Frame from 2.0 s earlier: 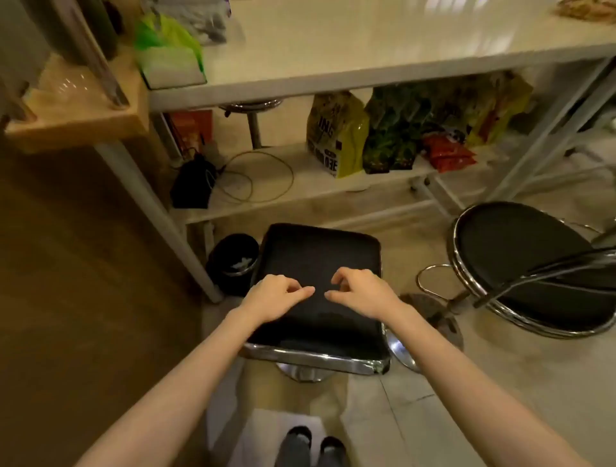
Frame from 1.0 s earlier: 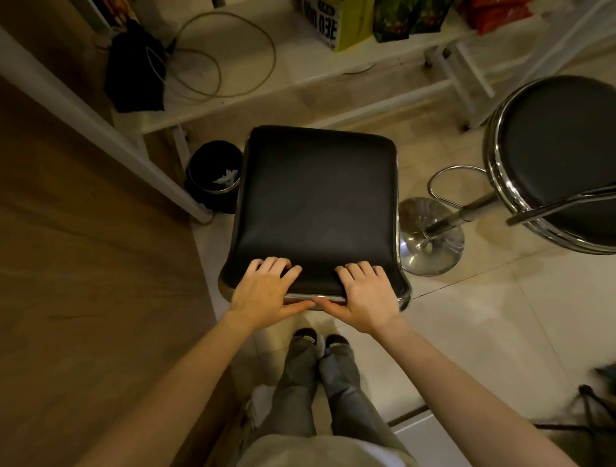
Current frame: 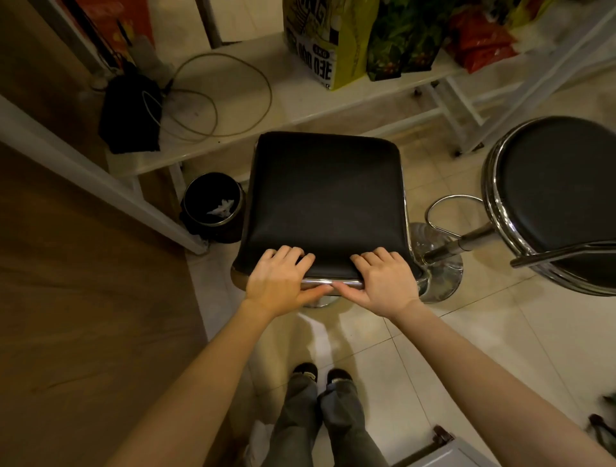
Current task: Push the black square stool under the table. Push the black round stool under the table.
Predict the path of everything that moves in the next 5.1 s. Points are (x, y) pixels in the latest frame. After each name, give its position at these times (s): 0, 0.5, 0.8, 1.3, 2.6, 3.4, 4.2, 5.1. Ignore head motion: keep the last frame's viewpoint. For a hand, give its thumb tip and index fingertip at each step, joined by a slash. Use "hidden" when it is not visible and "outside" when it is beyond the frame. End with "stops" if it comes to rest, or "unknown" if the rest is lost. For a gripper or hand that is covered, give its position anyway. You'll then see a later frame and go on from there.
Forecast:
black square stool: (327, 207) (346, 222) (347, 225) (353, 226) (345, 185) (336, 183) stops
left hand: (328, 284)/(305, 258) (352, 296)/(325, 279) (360, 295)/(331, 285) (382, 293)/(349, 290) (389, 229)/(354, 240) (475, 144)/(438, 118) outside outside
right hand: (333, 276)/(358, 265) (354, 293)/(372, 282) (362, 297)/(379, 279) (391, 315)/(385, 275) (395, 257)/(389, 221) (466, 147)/(461, 113) outside outside

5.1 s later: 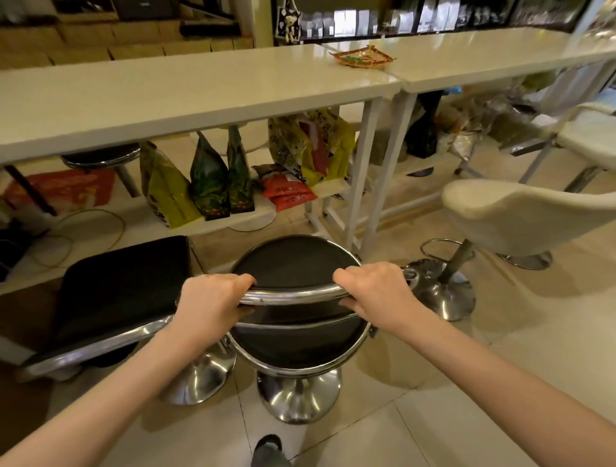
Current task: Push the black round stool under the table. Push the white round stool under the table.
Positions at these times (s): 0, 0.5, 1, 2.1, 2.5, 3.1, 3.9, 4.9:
black round stool with chrome backrest: (299, 303) (295, 274) (290, 244) (292, 227) (288, 229) (287, 228) (289, 226) (287, 215)
left hand: (246, 320)/(246, 301) (257, 270)/(257, 253) (249, 223)/(249, 205) (258, 194)/(259, 176) (273, 198)/(272, 179) (287, 198)/(285, 181) (307, 182)/(288, 151) (578, 190)/(574, 150)
right hand: (351, 314)/(352, 288) (343, 259)/(342, 236) (323, 215)/(322, 194) (324, 188)/(318, 169) (334, 184)/(329, 165) (342, 180)/(335, 161) (334, 175)/(323, 136) (590, 203)/(609, 161)

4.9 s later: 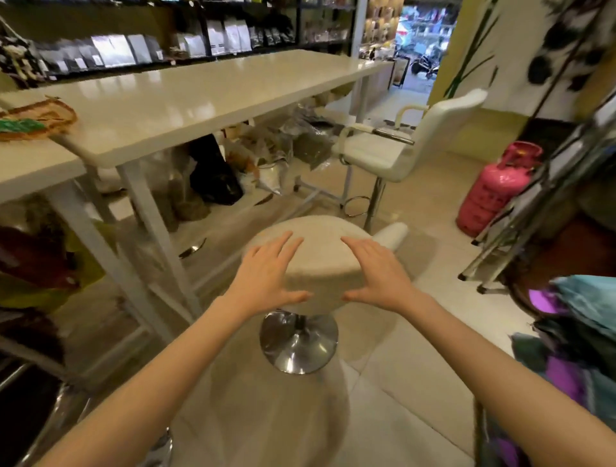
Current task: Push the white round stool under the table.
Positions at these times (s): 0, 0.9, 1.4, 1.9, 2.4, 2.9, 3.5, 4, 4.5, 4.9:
white round stool: (316, 258) (309, 259) (310, 259) (313, 259) (302, 245) (283, 227) (272, 216) (278, 211) (284, 204) (289, 200)
left hand: (313, 295)/(300, 233) (365, 276)/(344, 247) (346, 297)/(342, 257) (348, 285)/(345, 257) (326, 268)/(325, 242) (294, 244)/(297, 218) (288, 229)/(285, 208) (302, 225)/(296, 206) (312, 224)/(302, 204) (316, 225)/(302, 203)
right hand: (338, 296)/(341, 235) (388, 273)/(368, 236) (394, 270)/(371, 246) (391, 251)/(374, 245) (364, 233)/(353, 225) (334, 213)/(323, 208) (323, 207)/(309, 200) (330, 202)/(313, 194) (334, 199)/(316, 191) (338, 203)/(317, 189)

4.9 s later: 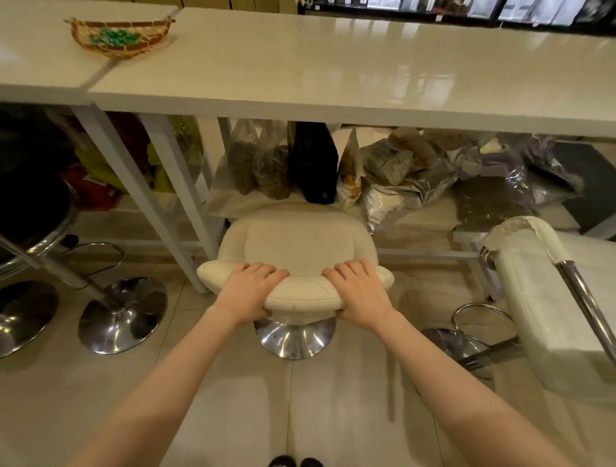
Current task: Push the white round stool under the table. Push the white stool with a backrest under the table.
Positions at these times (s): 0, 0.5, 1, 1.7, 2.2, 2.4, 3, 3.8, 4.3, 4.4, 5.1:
white round stool: (296, 258) (458, 303) stops
white stool with backrest and armrests: (560, 303) (560, 303) (560, 303) (560, 303) outside outside outside outside outside (603, 311) (585, 269)
left hand: (266, 323)/(282, 280) (323, 318)/(318, 251) (590, 385)/(598, 296) outside outside outside outside outside outside outside outside
right hand: (342, 323)/(329, 279) (352, 319)/(366, 259) (570, 386)/outside outside outside outside outside outside outside outside outside

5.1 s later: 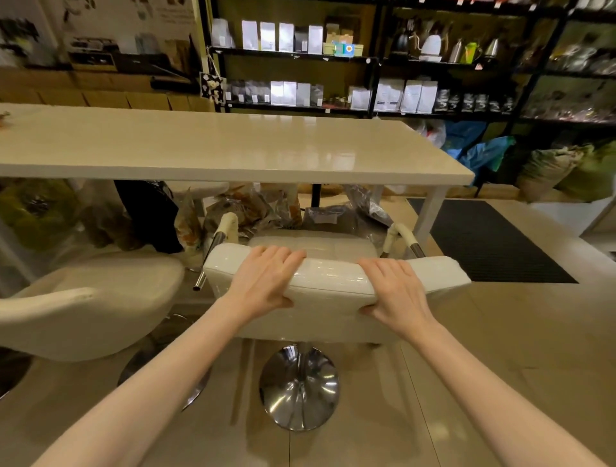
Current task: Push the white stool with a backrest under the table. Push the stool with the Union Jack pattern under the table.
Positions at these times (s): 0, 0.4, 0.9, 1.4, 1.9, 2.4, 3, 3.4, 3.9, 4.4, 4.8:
white stool with backrest and armrests: (325, 289) (321, 274) (314, 274) (321, 277) (317, 278) (340, 140) stops
left hand: (288, 310)/(295, 259) (287, 291)/(291, 244) (277, 293)/(284, 245) (284, 298)/(291, 253) (324, 281)/(299, 243) (521, 226)/(492, 179) (614, 145)/(589, 116) (564, 117)/(541, 111) (498, 105)/(487, 101) (438, 95)/(427, 93) (390, 98)/(379, 99)
right hand: (365, 308)/(359, 266) (359, 287)/(350, 247) (349, 295)/(340, 249) (352, 292)/(347, 241) (342, 289)/(344, 233) (505, 232)/(548, 194) outside (567, 133)/(581, 116) (509, 116)/(512, 103) (447, 103)/(445, 90) (396, 105)/(391, 93)

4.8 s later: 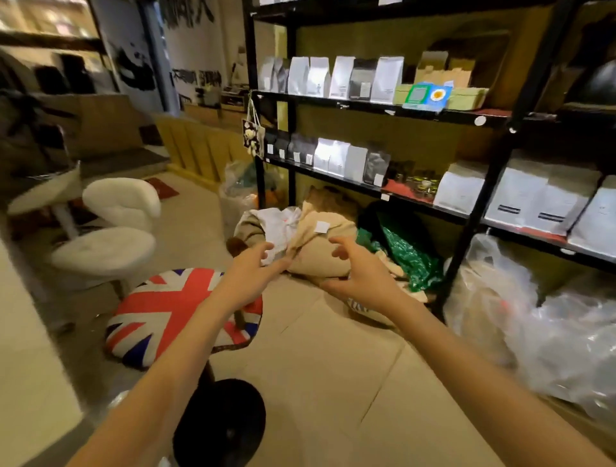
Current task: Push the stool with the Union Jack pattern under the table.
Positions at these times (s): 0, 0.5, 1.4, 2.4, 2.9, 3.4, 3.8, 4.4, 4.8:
Union Jack pattern stool: (183, 310) (183, 310) (204, 286) (180, 285) (120, 299) (96, 305) (98, 303) stops
left hand: (291, 256)/(277, 240) (261, 249)/(235, 241) (256, 270)/(233, 284) (227, 264)/(211, 279) (172, 275)/(154, 288) (151, 276)/(125, 294) (152, 267)/(117, 278) (146, 253)/(120, 274) (146, 255)/(120, 275)
right hand: (317, 281)/(328, 235) (280, 253)/(267, 224) (253, 275)/(235, 271) (227, 269)/(209, 264) (170, 279)/(147, 277) (150, 278)/(128, 280) (152, 267)/(128, 273) (147, 257)/(119, 266) (146, 257)/(120, 266)

